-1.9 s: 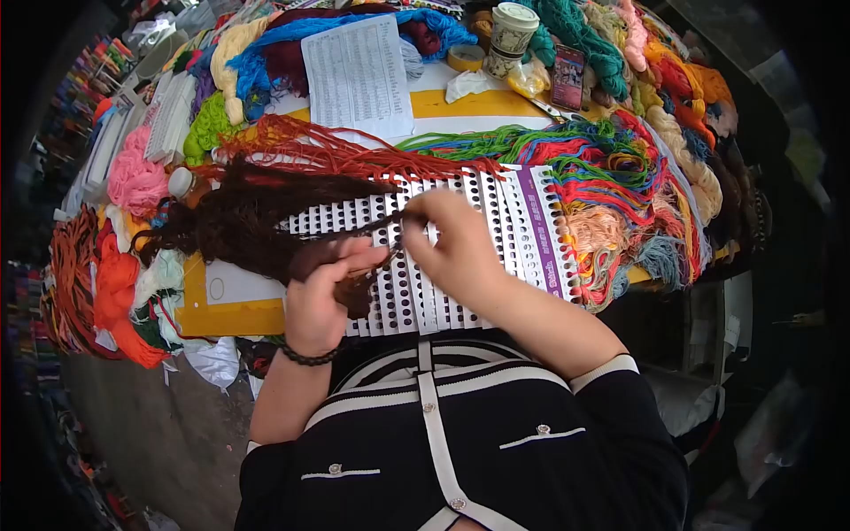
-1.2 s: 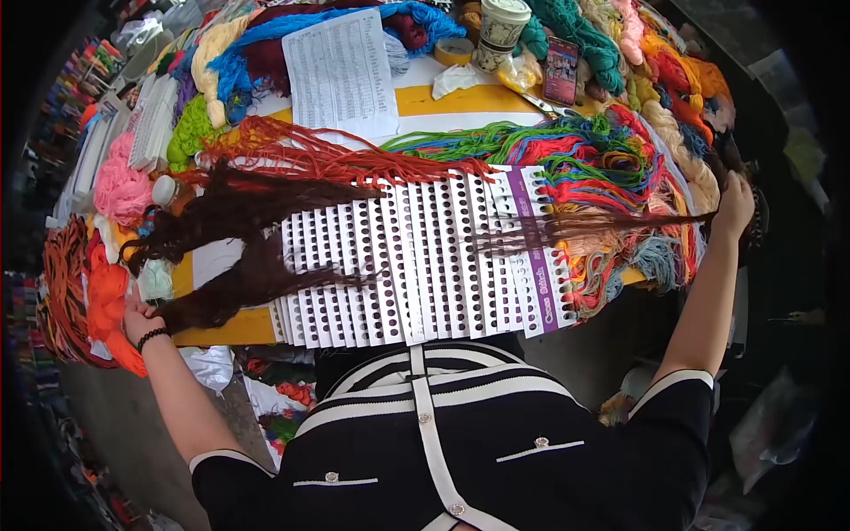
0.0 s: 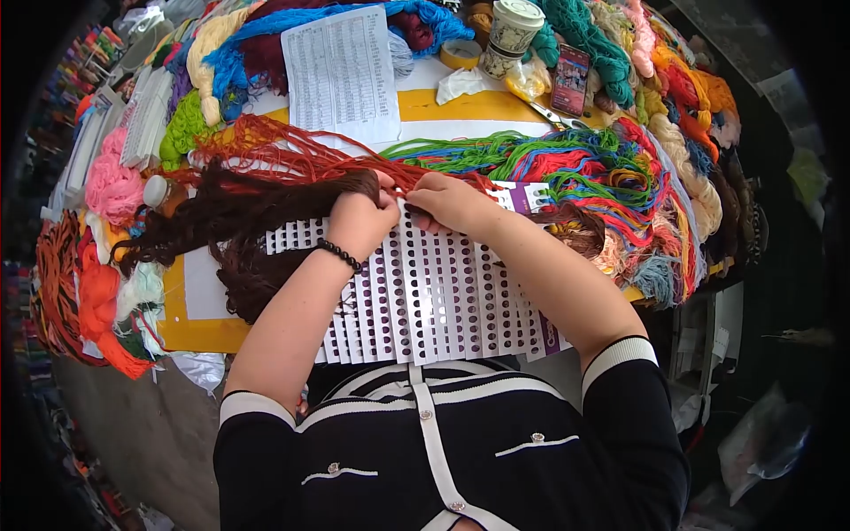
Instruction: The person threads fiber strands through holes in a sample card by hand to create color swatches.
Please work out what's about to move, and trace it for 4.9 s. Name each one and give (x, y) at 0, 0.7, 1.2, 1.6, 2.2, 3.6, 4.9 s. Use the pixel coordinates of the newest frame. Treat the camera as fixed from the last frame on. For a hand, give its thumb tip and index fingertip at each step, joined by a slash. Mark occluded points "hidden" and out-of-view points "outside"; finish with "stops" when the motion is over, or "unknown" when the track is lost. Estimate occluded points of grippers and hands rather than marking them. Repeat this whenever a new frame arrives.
dark brown thread bundle: (259, 272) (274, 268) (273, 265) (228, 238) (278, 285) (260, 294) (270, 299)
small lock of brown strands: (414, 212) (409, 206) (410, 203) (300, 184) hidden hidden hidden
small lock of brown strands: hidden hidden hidden hidden hidden (347, 250) (343, 279)
left hand: (396, 205)/(395, 191) (389, 190)/(389, 172) (382, 179)/(390, 176) (153, 158)/(162, 140) (331, 296)/(340, 248) (293, 303)/(306, 264) (316, 289)/(337, 276)
right hand: (414, 199)/(412, 210) (427, 205)/(417, 205) (419, 198)/(413, 200) (419, 201)/(415, 204) (332, 289)/(325, 292) (376, 244)/(364, 250) (342, 297)/(329, 288)

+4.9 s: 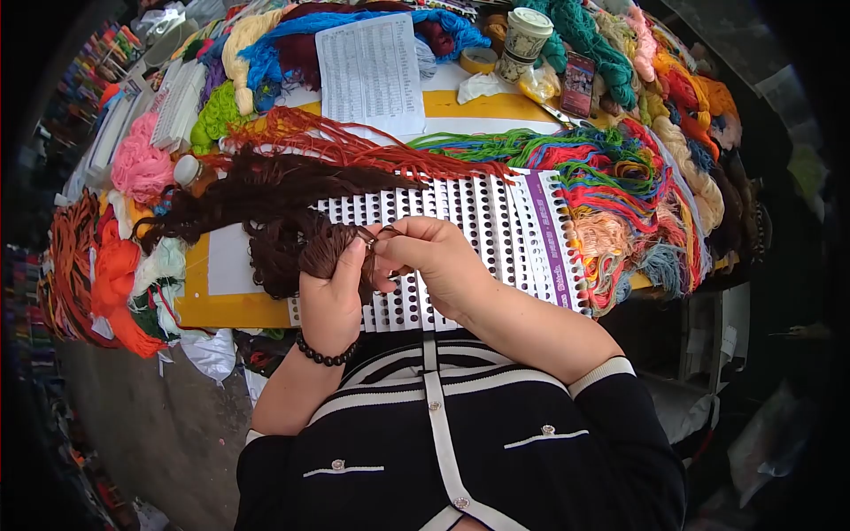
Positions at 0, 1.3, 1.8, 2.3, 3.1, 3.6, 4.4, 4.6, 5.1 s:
dark brown thread bundle: (312, 248) (322, 246) (322, 246) (317, 244) (246, 283) (286, 247) (294, 247) (291, 247) (311, 240)
small lock of brown strands: (382, 232) (391, 226) (393, 226) (399, 224) (643, 224) (581, 212) (459, 194) (453, 194) (466, 190)
left hand: (358, 239)/(377, 231) (372, 259)/(381, 218) (368, 258)/(382, 221) (358, 251)/(378, 223) (129, 285)/(126, 272) (415, 173)/(426, 179) (418, 188)/(414, 175) (419, 186)/(415, 174) (438, 171)/(437, 160)
right hand: (381, 248)/(369, 241) (379, 244)/(378, 252) (383, 245)/(379, 246) (389, 247)/(387, 244) (738, 182)/(734, 180) (451, 185)/(455, 195) (457, 177)/(454, 184) (457, 184)/(454, 185) (463, 178)/(454, 180)

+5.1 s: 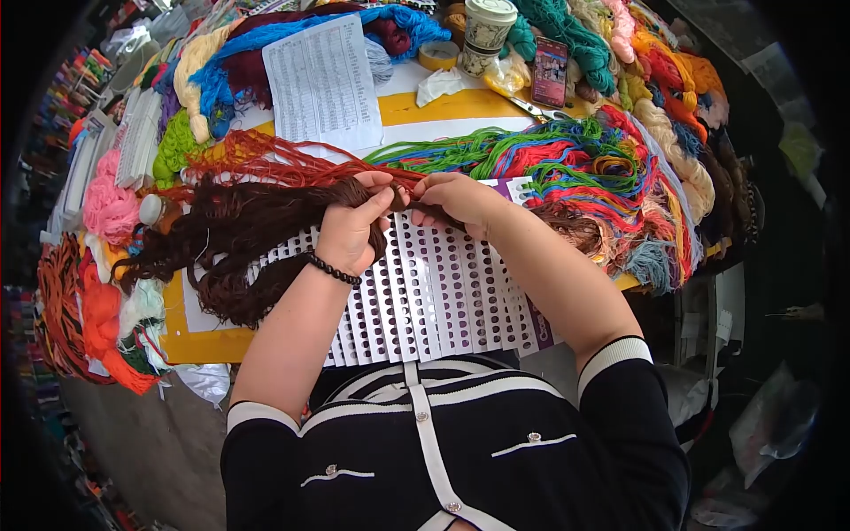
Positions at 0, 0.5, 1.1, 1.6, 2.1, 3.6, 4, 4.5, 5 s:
dark brown thread bundle: (266, 285) (265, 283) (261, 283) (246, 275) (221, 256) (270, 304) (286, 305) stops
small lock of brown strands: (425, 210) (426, 210) (423, 211) (398, 207) (291, 187) hidden hidden hidden hidden
small lock of brown strands: hidden hidden hidden hidden hidden (345, 265) (359, 279) stops
left hand: (390, 196)/(388, 182) (390, 195)/(393, 180) (377, 195)/(383, 174) (346, 178)/(360, 172) (159, 172)/(173, 162) (311, 318)/(326, 274) (332, 323)/(346, 274) (328, 324)/(344, 276) (330, 315)/(345, 279)
right hand: (422, 195)/(413, 198) (422, 193)/(415, 197) (418, 196)/(412, 198) (419, 201)/(412, 202) (421, 201)/(413, 203) (367, 274)/(357, 272) (347, 303)/(339, 305) (352, 295)/(346, 294) (350, 306)/(340, 299)

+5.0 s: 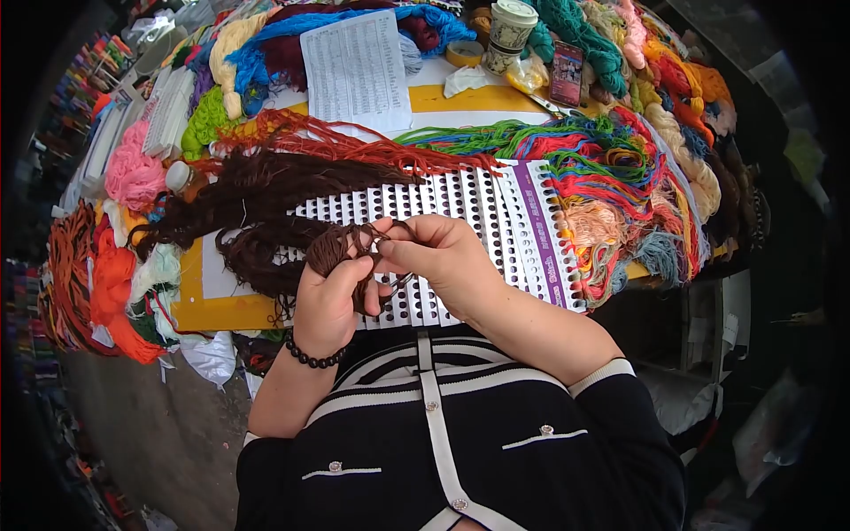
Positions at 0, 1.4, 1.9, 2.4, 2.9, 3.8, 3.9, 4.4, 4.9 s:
dark brown thread bundle: (319, 251) (322, 250) (325, 253) (319, 248) (311, 256) (228, 279) (225, 282) (264, 257) (294, 243)
small lock of brown strands: (396, 227) (399, 224) (397, 232) (395, 228) (441, 176) (635, 213) (634, 214) (592, 213) (575, 206)
left hand: (365, 262)/(381, 229) (362, 264)/(379, 220) (372, 261)/(383, 226) (367, 239)/(383, 239) (272, 224)/(281, 223) (127, 257)/(134, 255) (121, 276)/(127, 272) (222, 186)/(236, 171) (433, 167)/(436, 170)
right hand: (387, 249)/(377, 244) (391, 244)/(386, 239) (389, 256)/(385, 255) (388, 253)/(387, 244) (484, 167)/(484, 159) (714, 141)/(710, 146) (716, 160)/(715, 167) (606, 132)/(600, 126) (452, 177)/(458, 192)

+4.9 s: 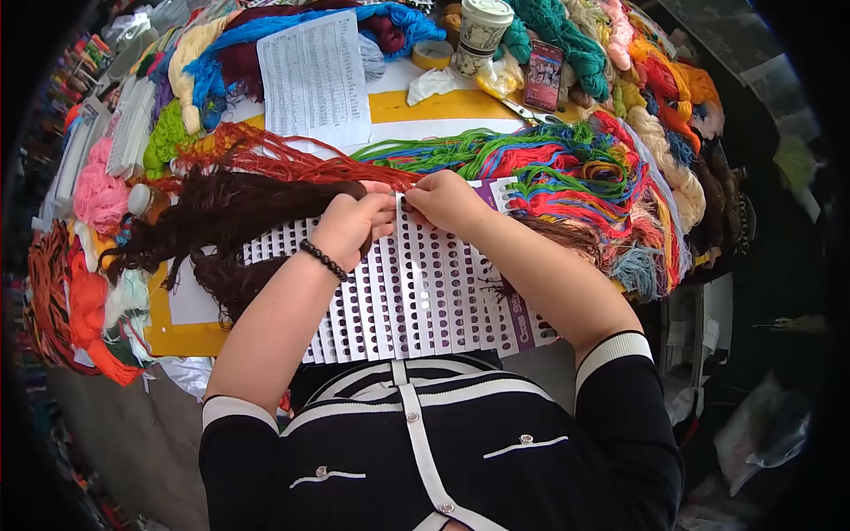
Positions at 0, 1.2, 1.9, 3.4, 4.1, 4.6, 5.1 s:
dark brown thread bundle: (246, 279) (249, 273) (246, 272) (113, 385) (157, 501) (154, 497) (79, 309)
small lock of brown strands: (545, 230) (408, 205) (396, 202) hidden hidden hidden hidden
left hand: (387, 191)/(392, 192) (374, 182)/(369, 174) (365, 177)/(379, 176) unknown
right hand: (410, 197)/(418, 214) (421, 197)/(416, 197) (411, 196)/(409, 199) outside/(721, 412) unknown

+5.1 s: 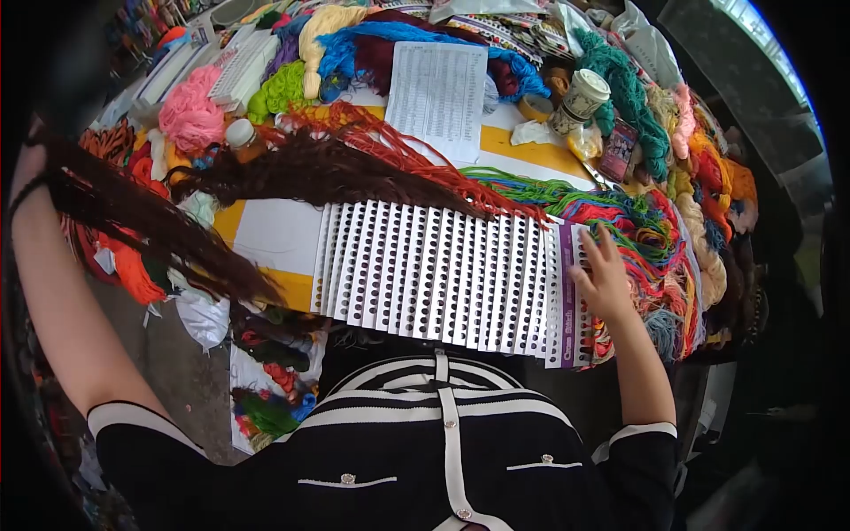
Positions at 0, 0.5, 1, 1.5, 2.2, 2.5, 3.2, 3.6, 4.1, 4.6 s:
dark brown thread bundle: (126, 210) (300, 228) (349, 257) (350, 259) (364, 261) (363, 260) (338, 243) (376, 259) (358, 257) (366, 258)
right hand: (578, 267)/(585, 231) (535, 254)/(534, 240) (396, 274)/(380, 272) (408, 271)/(399, 270) (411, 274)/(403, 274) (416, 271)/(408, 267) (459, 237)/(453, 245) (420, 270)/(417, 283) (428, 265)/(422, 276) (426, 267)/(420, 266)

